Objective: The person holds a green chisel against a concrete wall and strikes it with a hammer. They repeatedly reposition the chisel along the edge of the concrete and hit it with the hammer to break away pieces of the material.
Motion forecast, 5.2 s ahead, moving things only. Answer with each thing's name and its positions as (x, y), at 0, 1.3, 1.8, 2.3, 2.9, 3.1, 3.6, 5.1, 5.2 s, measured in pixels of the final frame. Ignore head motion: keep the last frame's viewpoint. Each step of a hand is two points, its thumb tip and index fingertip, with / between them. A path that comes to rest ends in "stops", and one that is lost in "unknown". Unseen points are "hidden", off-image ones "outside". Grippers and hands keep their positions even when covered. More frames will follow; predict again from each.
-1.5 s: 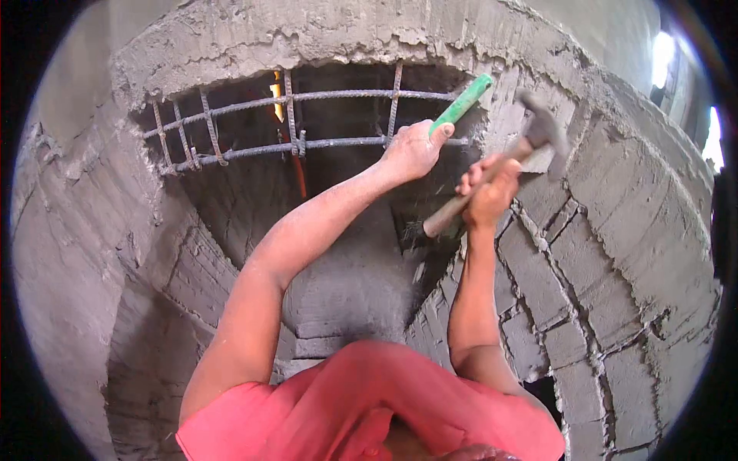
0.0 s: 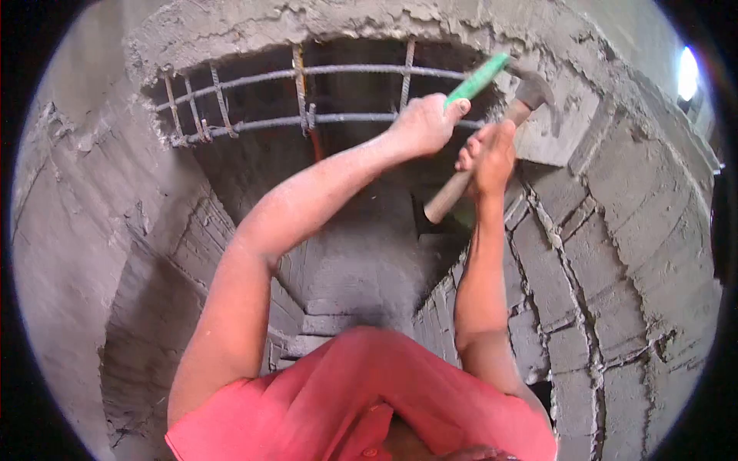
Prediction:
green-handled chisel: (468, 90) (465, 84) (464, 84) (467, 82) (455, 83) (450, 81) (455, 80) (451, 79) (448, 79)
claw hammer with wooden handle: (489, 148) (515, 168) (485, 154) (510, 158) (578, 216) (548, 223) (527, 197) (473, 149) (540, 180)
left hand: (465, 100)/(444, 108) (460, 100)/(434, 107) (456, 97)/(442, 102) (469, 96)/(438, 103) (454, 93)/(422, 101) (443, 90)/(411, 92) (450, 90)/(421, 86) (448, 100)/(423, 103) (444, 93)/(421, 97)
right hand: (527, 154)/(498, 145) (546, 158)/(507, 138) (510, 128)/(478, 138) (537, 140)/(503, 145) (612, 280)/(610, 224) (577, 282)/(576, 225) (561, 235)/(542, 190) (492, 130)/(467, 144) (585, 199)/(556, 167)

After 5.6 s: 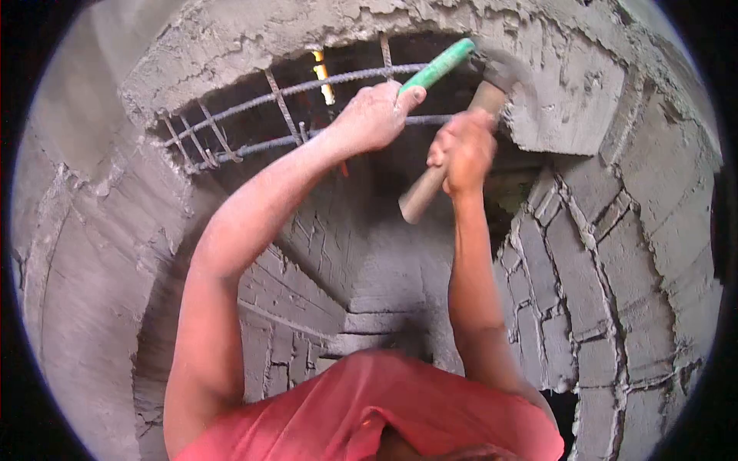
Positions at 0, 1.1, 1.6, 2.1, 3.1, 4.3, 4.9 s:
green-handled chisel: (427, 76) (432, 73) (432, 75) (429, 75) (414, 86) (454, 97) (431, 81)
claw hammer with wooden handle: (464, 136) (480, 148) (468, 154) (462, 165) (460, 137) (547, 266) (492, 174)
left hand: (423, 90)/(398, 99) (422, 82)/(405, 102) (418, 97)/(402, 111) (412, 86)/(400, 109) (409, 97)/(392, 121) (451, 115)/(436, 118) (424, 100)/(395, 99)
right hand: (499, 135)/(470, 140) (476, 124)/(465, 132) (451, 129)/(451, 132) (446, 145)/(449, 145) (444, 129)/(448, 139) (573, 287)/(543, 250) (526, 174)/(493, 157)

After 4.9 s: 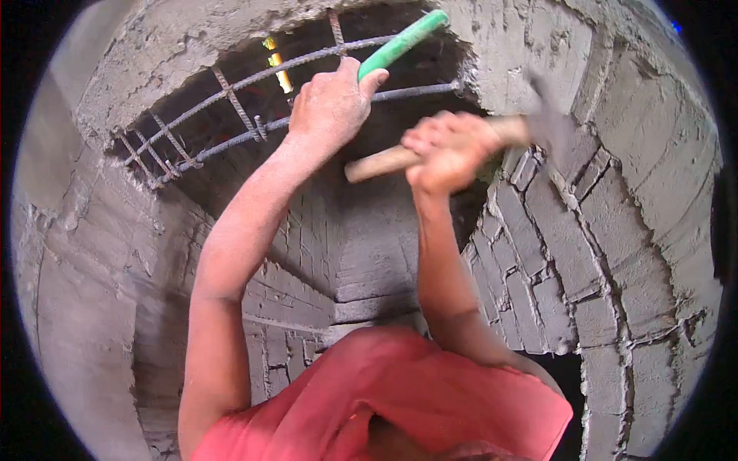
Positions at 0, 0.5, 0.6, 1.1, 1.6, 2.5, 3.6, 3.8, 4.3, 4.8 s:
green-handled chisel: (387, 53) (374, 52) (372, 49) (389, 56) (392, 60) (386, 52) (388, 82) (438, 89) (474, 84) (467, 80)
claw hammer with wooden handle: (464, 142) (421, 110) (463, 115) (527, 187) (432, 123) (481, 131) (504, 256) (527, 258) (522, 276) (570, 175)
left hand: (381, 73)/(350, 77) (377, 67)/(347, 75) (372, 70)/(341, 76) (377, 78)/(350, 77) (385, 84)/(351, 86) (379, 73)/(344, 78) (394, 104)/(397, 129) (440, 121)/(435, 139) (478, 106)/(465, 122) (468, 99)/(461, 118)
right hand: (500, 138)/(462, 124) (446, 84)/(423, 100) (477, 95)/(448, 104) (567, 199)/(535, 169) (469, 108)/(435, 114) (503, 116)/(469, 111) (506, 248)/(495, 250) (526, 248)/(520, 242) (530, 280)/(515, 266) (574, 167)/(553, 146)

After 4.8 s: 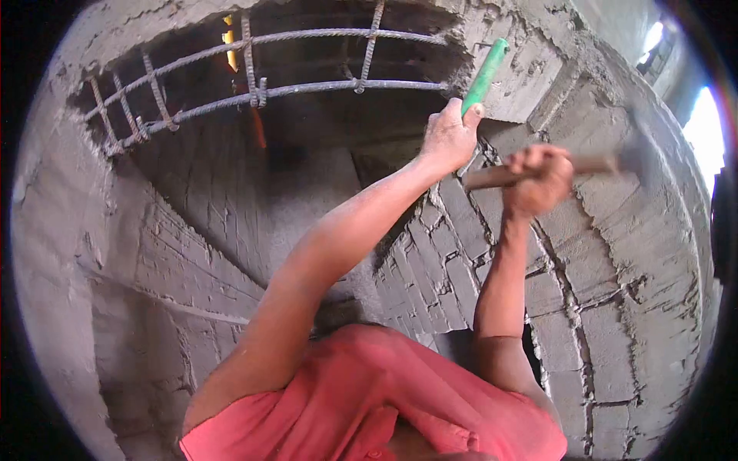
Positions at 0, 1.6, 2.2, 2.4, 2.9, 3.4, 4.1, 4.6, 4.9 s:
green-handled chisel: (479, 88) (477, 92) (436, 141) (475, 122) (477, 101) (470, 97) (464, 94) (465, 94) (458, 97)
claw hammer with wooden handle: (558, 168) (511, 140) (558, 251) (533, 220) (596, 211) (604, 220) (600, 191) (605, 182) (518, 143)
left hand: (480, 103)/(463, 116) (481, 108)/(465, 120) (437, 156)/(424, 169) (474, 142)/(457, 146) (479, 117)/(464, 126) (471, 112)/(456, 122) (464, 107)/(452, 122) (467, 108)/(455, 122) (459, 109)/(451, 127)
right hand: (563, 163)/(548, 148) (505, 126)/(498, 145) (554, 252)/(548, 228) (535, 227)/(521, 212) (607, 214)/(589, 178) (628, 255)/(618, 196) (608, 193)/(591, 161) (620, 182)/(599, 153) (515, 119)/(506, 138)

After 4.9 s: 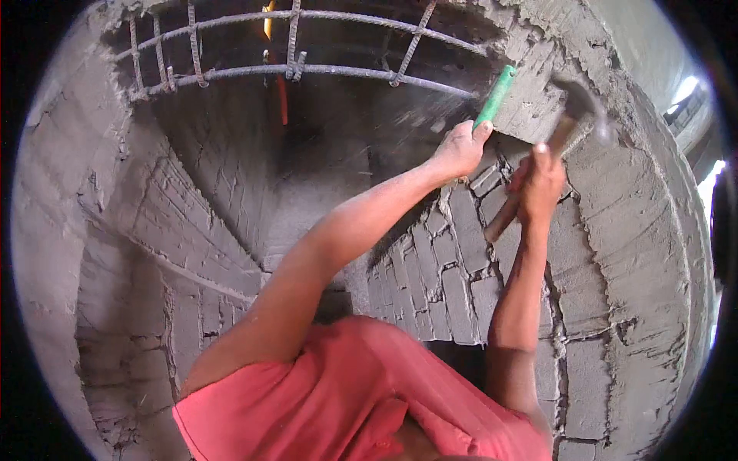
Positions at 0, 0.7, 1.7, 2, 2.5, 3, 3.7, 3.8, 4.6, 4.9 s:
green-handled chisel: (489, 108) (444, 117) (498, 147) (490, 134) (478, 139) (526, 101) stops
claw hammer with wooden handle: (540, 164) (483, 202) (521, 245) (569, 242) (508, 199) (593, 205) (570, 167) (622, 187) (571, 160) (672, 207)
left hand: (489, 120)/(477, 137) (439, 132)/(428, 141) (501, 166)/(481, 171) (488, 151)/(476, 166) (477, 153)/(463, 166) (526, 120)/(505, 127) (525, 115)/(508, 121) (525, 117)/(507, 125) (529, 115)/(513, 120) (530, 117)/(514, 124)
right hand: (541, 140)/(530, 156) (476, 193)/(473, 207) (528, 239)/(513, 232) (575, 245)/(563, 224) (509, 190)/(494, 196) (608, 199)/(589, 184) (572, 154)/(553, 165) (629, 178)/(605, 171) (569, 138)/(552, 144) (693, 250)/(682, 207)

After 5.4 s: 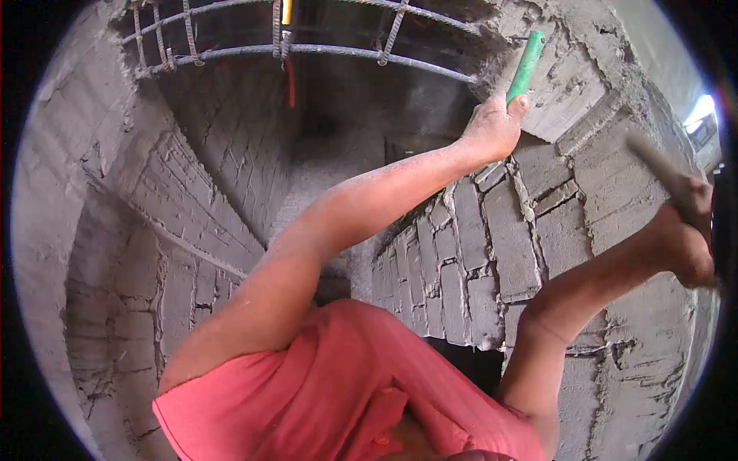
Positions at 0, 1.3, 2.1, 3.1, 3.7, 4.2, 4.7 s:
green-handled chisel: (520, 78) (515, 82) (510, 87) (500, 84) (493, 87) stops
claw hammer with wooden handle: (690, 203) (556, 139) (678, 182) (594, 280) (586, 259) (523, 163) (552, 170)
left hand: (524, 96)/(510, 107) (521, 89)/(513, 108) (514, 93)/(506, 113) (494, 97)/(474, 111) (488, 99)/(472, 112) (482, 99)/(464, 113) (482, 94)/(462, 110)

